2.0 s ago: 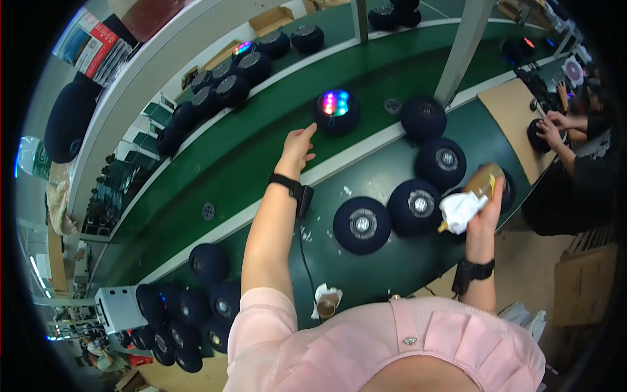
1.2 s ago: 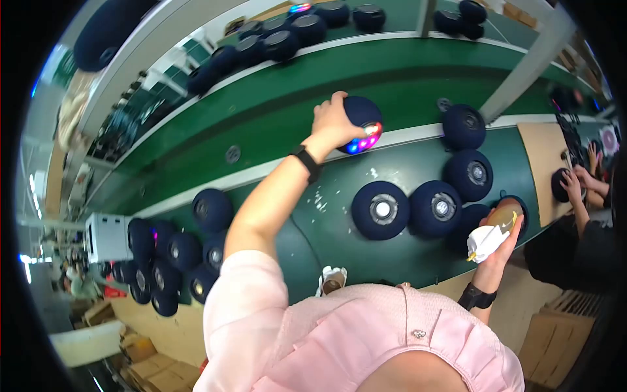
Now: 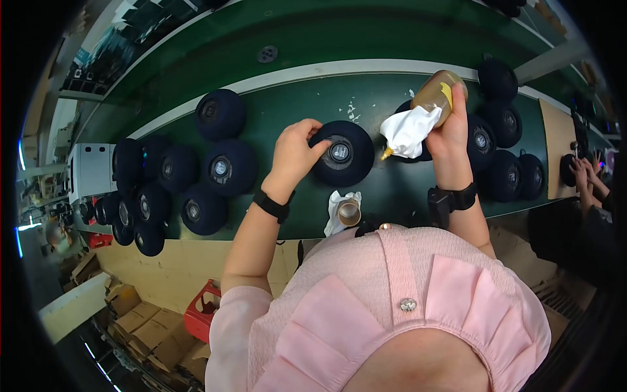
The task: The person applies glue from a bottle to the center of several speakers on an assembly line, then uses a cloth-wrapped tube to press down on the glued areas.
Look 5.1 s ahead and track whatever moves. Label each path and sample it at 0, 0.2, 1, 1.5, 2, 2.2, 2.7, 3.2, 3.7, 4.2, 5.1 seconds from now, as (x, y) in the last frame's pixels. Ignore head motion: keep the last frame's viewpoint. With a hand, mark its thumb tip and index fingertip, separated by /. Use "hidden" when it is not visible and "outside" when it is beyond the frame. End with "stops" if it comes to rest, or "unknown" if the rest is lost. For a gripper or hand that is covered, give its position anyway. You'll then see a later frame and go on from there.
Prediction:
glue bottle with cloth-wrapped nozzle: (426, 110) (420, 108) (401, 97) (377, 85) (360, 82) (366, 85) (408, 93) (427, 104) (404, 98) (379, 88) (418, 96)
round navy speaker with colored lights: (342, 154) (342, 154) (344, 152) (341, 152) (340, 152) (340, 153) (345, 152) (346, 153) (344, 149) (348, 146) (345, 136)
left hand: (328, 143)/(312, 132) (325, 138)/(325, 127) (328, 137)/(332, 127) (318, 127)/(313, 113) (317, 128)/(314, 113) (317, 129)/(314, 114) (318, 144)/(306, 132) (348, 137)/(357, 124) (323, 128)/(326, 110) (324, 129)/(318, 114) (323, 136)/(313, 124)
right hand: (459, 86)/(439, 81) (451, 82)/(434, 78) (427, 69)/(412, 68) (390, 60)/(392, 56) (350, 72)/(377, 51) (358, 73)/(381, 53) (436, 71)/(411, 68) (446, 84)/(420, 83) (436, 73)/(419, 69) (384, 68)/(397, 62) (451, 79)/(430, 75)

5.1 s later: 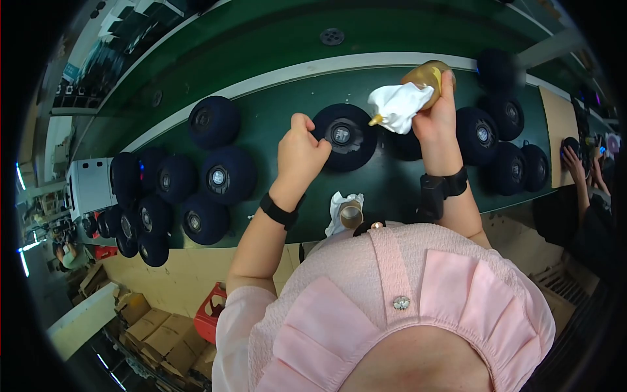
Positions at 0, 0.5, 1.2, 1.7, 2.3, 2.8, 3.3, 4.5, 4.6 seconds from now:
glue bottle with cloth-wrapped nozzle: (416, 92) (422, 95) (399, 70) (401, 66) (383, 62) (387, 69) (421, 88) (368, 83) (366, 82)
round navy speaker with colored lights: (343, 138) (340, 131) (342, 130) (342, 124) (346, 124) (345, 124) (346, 123) (350, 132) (350, 131)
left hand: (320, 140)/(309, 127) (339, 113)/(342, 90) (311, 112)/(313, 95) (323, 107)/(330, 86) (316, 103)/(313, 83) (317, 106)/(313, 88) (328, 127)/(308, 121) (311, 134)/(303, 125) (311, 133)/(303, 124)
right hand: (450, 73)/(428, 68) (457, 74)/(435, 70) (417, 49)/(418, 46) (423, 43)/(419, 40) (396, 41)/(400, 39) (402, 48)/(408, 47) (453, 70)/(436, 66) (369, 63)/(384, 55) (362, 64)/(383, 53)

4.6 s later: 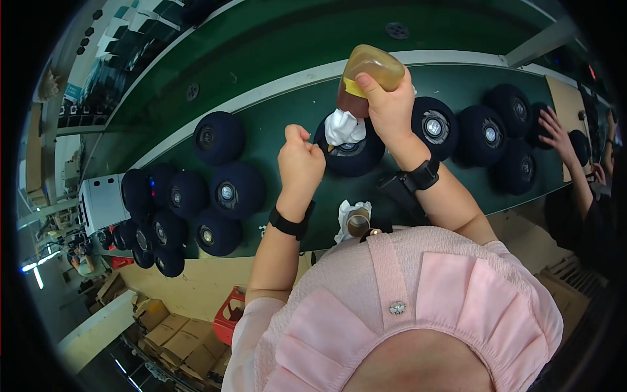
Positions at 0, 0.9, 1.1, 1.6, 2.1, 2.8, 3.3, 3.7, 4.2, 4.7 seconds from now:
glue bottle with cloth-wrapped nozzle: (362, 92) (437, 101) (488, 120) (515, 147) (509, 130) (459, 126) (437, 119) (405, 86) (363, 75) (356, 80)
round navy speaker with colored lights: (350, 144) (363, 141) (369, 136) (382, 86) (386, 77) stops
round navy speaker: (218, 139) (218, 139) (218, 139) (218, 139) (217, 139) (352, 146) stops
left hand: (313, 145)/(304, 137) (334, 157)/(310, 134) (349, 166)/(323, 126) (367, 102)/(357, 69) (203, 110)/(190, 117) (331, 136)/(323, 122) (330, 139)/(328, 122) (316, 135)/(307, 121) stops
right hand: (356, 75)/(378, 59) (474, 80)/(451, 73) (521, 110)/(500, 96) (538, 142)/(521, 129) (535, 124)/(514, 110) (493, 104)/(468, 97) (473, 95)/(452, 89) (427, 61)/(424, 54) (353, 62)/(377, 44) (338, 85)/(373, 44)

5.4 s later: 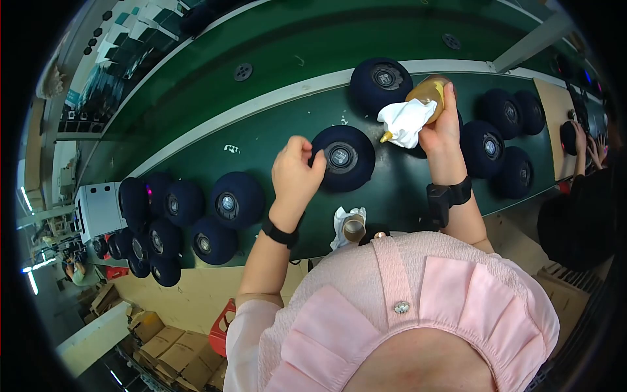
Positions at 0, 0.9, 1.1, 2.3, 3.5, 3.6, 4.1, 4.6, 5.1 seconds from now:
glue bottle with cloth-wrapped nozzle: (418, 109) (395, 84) (385, 76) (405, 92) (389, 84) (385, 83) (377, 89) (418, 98) (431, 103)
round navy speaker: (342, 159) (353, 162) (353, 161) (363, 154) (363, 154) (363, 155) (364, 154) (356, 141) (355, 138)
left hand: (321, 157)/(310, 150) (323, 152)/(313, 136) (325, 153)/(313, 138) (338, 156)/(320, 144) (333, 143)/(318, 126) (333, 143)/(318, 126) (333, 142)/(318, 128) (336, 149)/(320, 136) (342, 118)/(342, 103)
right hand: (452, 86)/(430, 83) (440, 45)/(399, 42) (429, 39)/(392, 36) (454, 74)/(421, 60) (406, 55)/(402, 52) (395, 56)/(395, 51) (367, 85)/(396, 59) (457, 75)/(433, 69) (469, 82)/(443, 76)

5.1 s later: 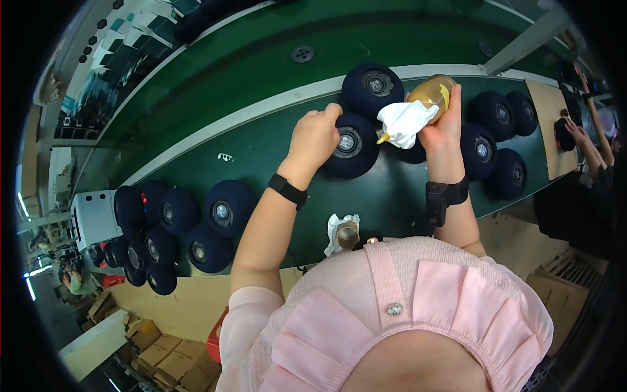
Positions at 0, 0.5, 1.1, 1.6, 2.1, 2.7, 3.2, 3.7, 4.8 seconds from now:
glue bottle with cloth-wrapped nozzle: (421, 109) (385, 85) (375, 93) (440, 117) (495, 166) (499, 180) (473, 178) (425, 171) (421, 199)
round navy speaker: (347, 145) (348, 156) (350, 157) (348, 152) (387, 165) (414, 163) stops
round navy speaker: (230, 208) (230, 208) (230, 208) (230, 208) (230, 208) (230, 208) (230, 208) (233, 207) (312, 179)
cardboard tube with white cloth: (345, 235) (345, 235) (345, 235) (345, 235) (345, 235) (345, 235) (297, 175) (228, 163) (252, 151)
left hand: (333, 126)/(333, 111) (320, 136)/(313, 118) (320, 137)/(311, 120) (339, 169)/(324, 133) (388, 196)/(371, 148) (326, 245)/(319, 201) (304, 178)/(289, 169) (230, 192)/(195, 176) (255, 154)/(239, 140)
right hand: (459, 86)/(433, 81) (400, 60)/(401, 55) (375, 85)/(397, 65) (479, 100)/(455, 90) (526, 157)/(508, 145) (528, 167)/(508, 156) (503, 154)/(482, 147) (460, 141)/(433, 138) (462, 179)/(438, 169)

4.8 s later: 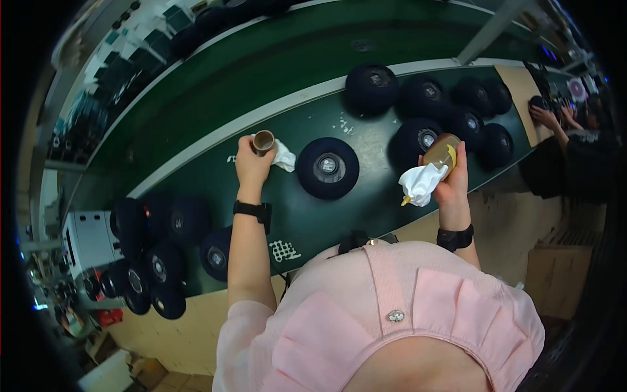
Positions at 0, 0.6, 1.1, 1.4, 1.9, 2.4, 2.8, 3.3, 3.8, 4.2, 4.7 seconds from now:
glue bottle with cloth-wrapped nozzle: (434, 167) (470, 168) (488, 173) (482, 172) (481, 173) (478, 170) (487, 175) (493, 182) (494, 181) (496, 175) (497, 175)
cardboard tube with white cloth: (268, 147) (362, 59) (390, 63) (388, 66) (389, 69) (391, 69) (423, 47) (444, 84) (446, 86) (453, 129) (447, 136)
left hand: (271, 150)/(254, 138) (358, 63)/(345, 42) (392, 63)/(378, 50) (389, 66)/(378, 54) (391, 69)/(380, 55) (390, 68)/(380, 55) (427, 46)/(408, 31) (446, 87)/(437, 70) (446, 86)/(439, 70) (450, 133)/(446, 114) (443, 141)/(439, 125)
right hand: (464, 143)/(442, 139) (500, 153)/(482, 148) (513, 164)/(499, 157) (508, 161)/(493, 155) (506, 163)/(491, 157) (504, 160)/(488, 154) (512, 167)/(500, 160) (518, 177)/(506, 168) (518, 176)/(505, 168) (521, 169)/(507, 161) (522, 167)/(509, 159)

